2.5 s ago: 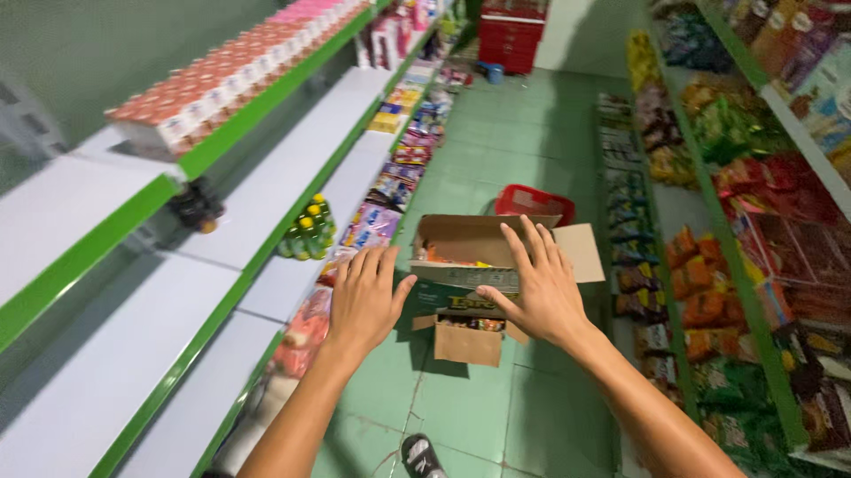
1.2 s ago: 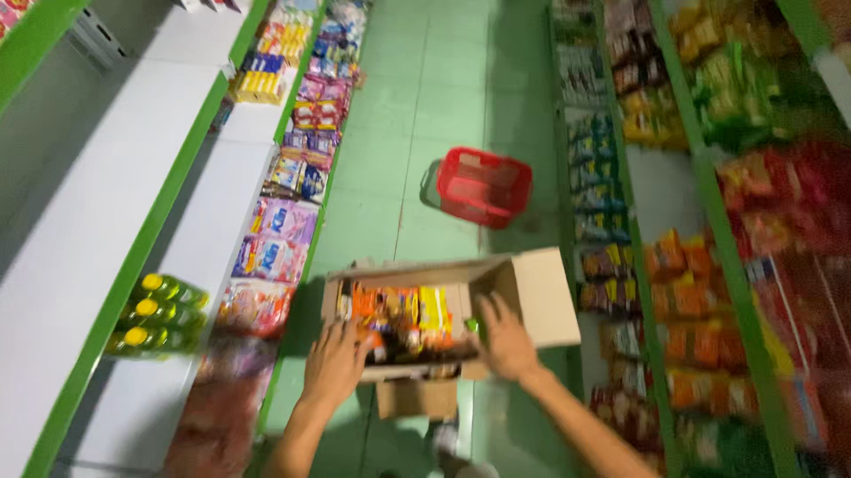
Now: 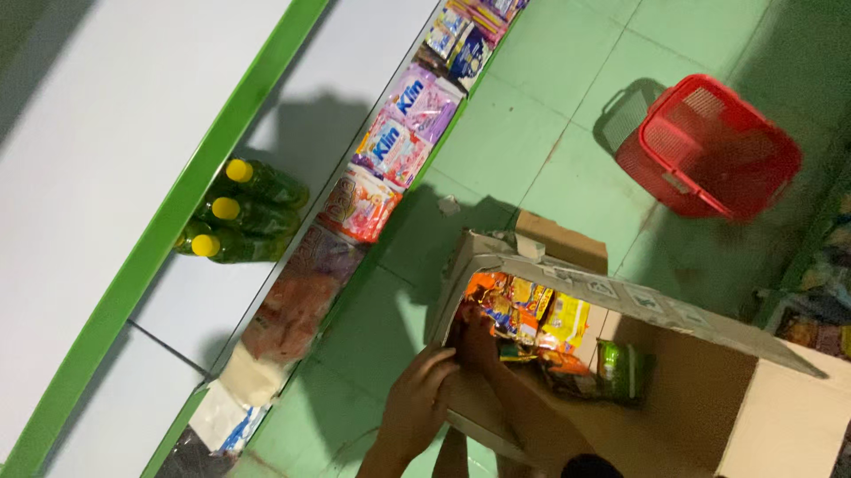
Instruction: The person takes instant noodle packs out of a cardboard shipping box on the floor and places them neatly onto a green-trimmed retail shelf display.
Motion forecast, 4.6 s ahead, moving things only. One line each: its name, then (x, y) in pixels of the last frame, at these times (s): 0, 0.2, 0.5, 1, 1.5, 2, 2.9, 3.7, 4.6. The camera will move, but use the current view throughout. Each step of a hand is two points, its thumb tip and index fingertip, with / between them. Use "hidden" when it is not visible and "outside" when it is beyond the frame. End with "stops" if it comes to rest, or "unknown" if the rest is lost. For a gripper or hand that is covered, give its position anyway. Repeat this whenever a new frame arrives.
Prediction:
orange Sedaap noodle pack: (468, 325) (477, 329) (486, 366) outside outside outside outside outside hidden
large cardboard shipping box: (618, 365) (623, 374) (600, 392) stops
left hand: (448, 385)/(452, 370) (441, 393)/(445, 376) (460, 403)/(444, 363) outside/(449, 462) outside outside outside outside unknown
right hand: (455, 326)/(463, 308) (472, 333)/(484, 313) (512, 358)/(516, 337) outside outside unknown

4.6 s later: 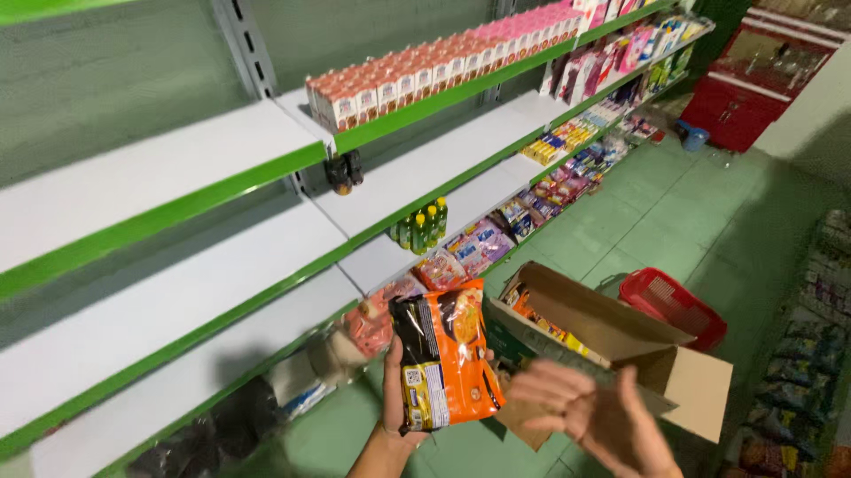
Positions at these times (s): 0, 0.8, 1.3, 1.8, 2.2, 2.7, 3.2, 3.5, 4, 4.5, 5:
orange Sedaap noodle pack: (445, 356) (338, 424) (241, 415) (88, 376) outside outside outside outside outside outside outside
left hand: (395, 334)/(461, 321) (295, 467)/(337, 384) outside/(176, 421) outside outside outside unknown
right hand: (632, 355)/(536, 346) (464, 408)/(420, 389) (221, 427)/(250, 369) (68, 393)/(95, 337) outside outside unknown

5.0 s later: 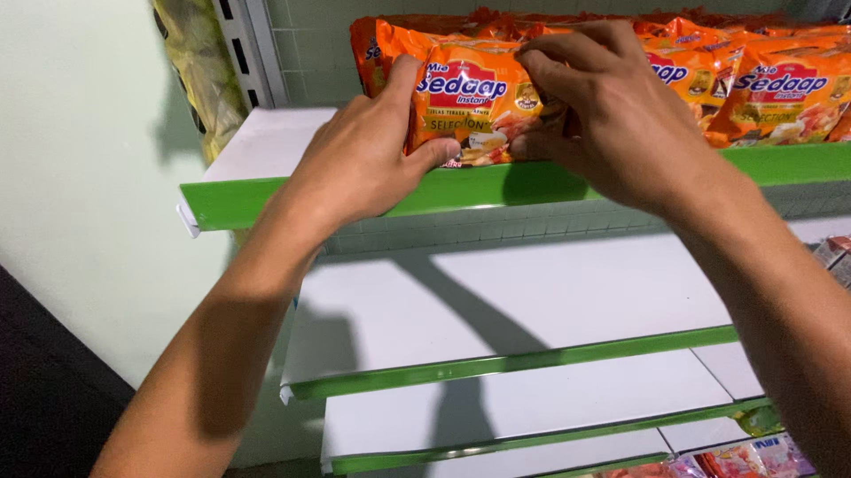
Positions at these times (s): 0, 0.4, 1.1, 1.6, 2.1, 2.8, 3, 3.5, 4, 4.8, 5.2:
orange Sedaap noodle pack: (475, 106) (456, 121) (486, 108) (486, 108) (486, 108) hidden hidden hidden hidden hidden hidden
left hand: (453, 148)/(417, 83) (445, 120)/(421, 63) (460, 122)/(444, 39) (557, 224)/(580, 143) (753, 340)/(780, 270) outside outside outside outside outside outside
right hand: (514, 152)/(522, 60) (502, 147)/(503, 74) (483, 189)/(543, 63) (576, 246)/(659, 130) outside outside outside outside outside outside outside

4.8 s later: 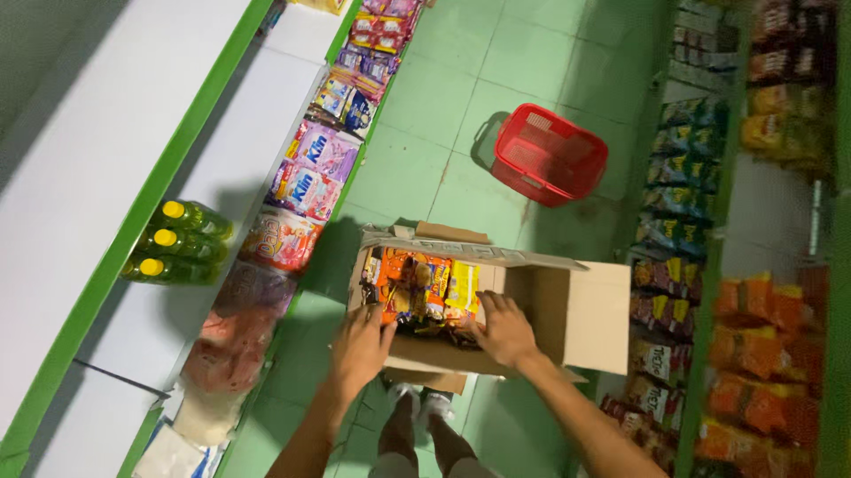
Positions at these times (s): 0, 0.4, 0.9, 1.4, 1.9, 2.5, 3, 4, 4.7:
orange Sedaap noodle pack: hidden hidden (393, 299) (394, 283) (403, 290) (460, 346) (406, 417) outside outside
left hand: (394, 322)/(382, 303) (397, 307)/(383, 291) (407, 322)/(397, 308) (403, 314)/(395, 297) (402, 310)/(382, 295) (439, 370)/(428, 327) (349, 384)/(353, 361) outside outside
right hand: (466, 320)/(481, 292) (419, 301)/(433, 297) (375, 264)/(380, 264) (391, 258)/(403, 242) (418, 314)/(415, 302) (410, 443)/(396, 386) (465, 400)/(460, 393) outside outside

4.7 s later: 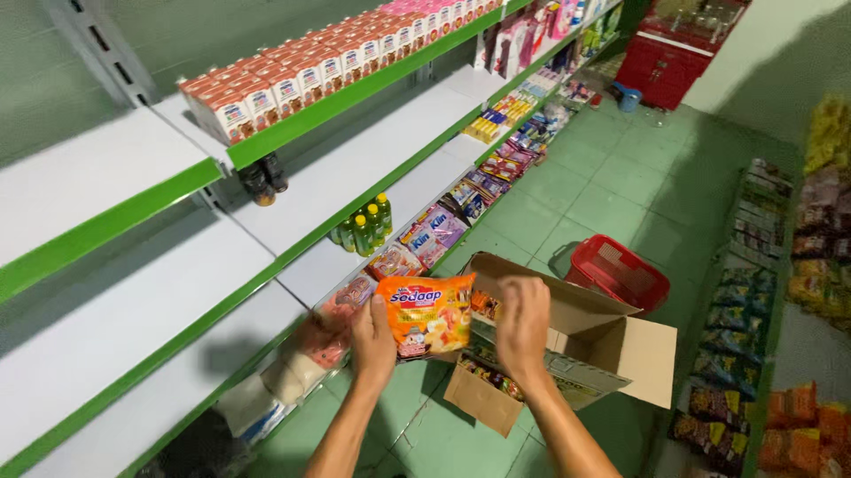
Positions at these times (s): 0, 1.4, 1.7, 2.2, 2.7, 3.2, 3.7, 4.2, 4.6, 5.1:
orange Sedaap noodle pack: (427, 315) (175, 462) (56, 472) outside outside hidden hidden hidden outside outside
left hand: (378, 297)/(397, 302) outside outside outside outside unknown
right hand: (509, 290)/(506, 286) (181, 457)/(191, 422) outside/(70, 435) outside outside unknown

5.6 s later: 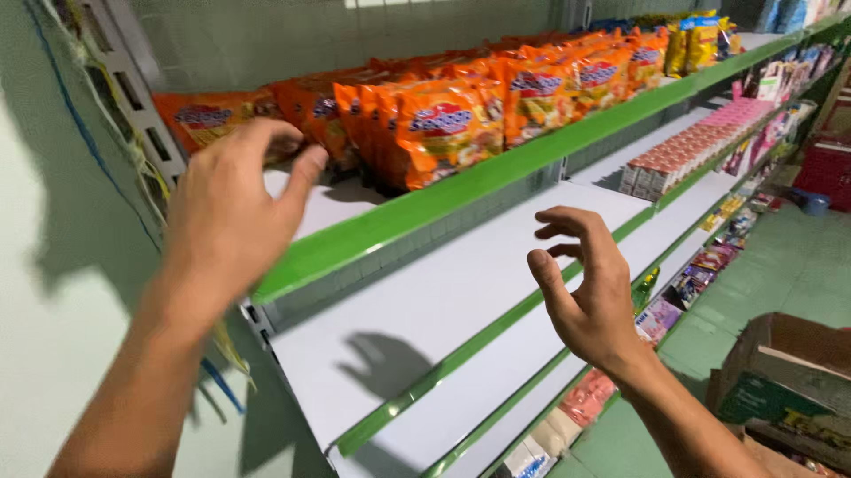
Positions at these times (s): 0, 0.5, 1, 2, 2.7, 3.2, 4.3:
left hand: (320, 157)/(294, 137) (638, 320)/(608, 286) outside outside outside outside (730, 373)/(714, 375)
right hand: (530, 251)/(545, 212) (742, 354)/(781, 273) outside outside outside outside (806, 410)/(809, 420)

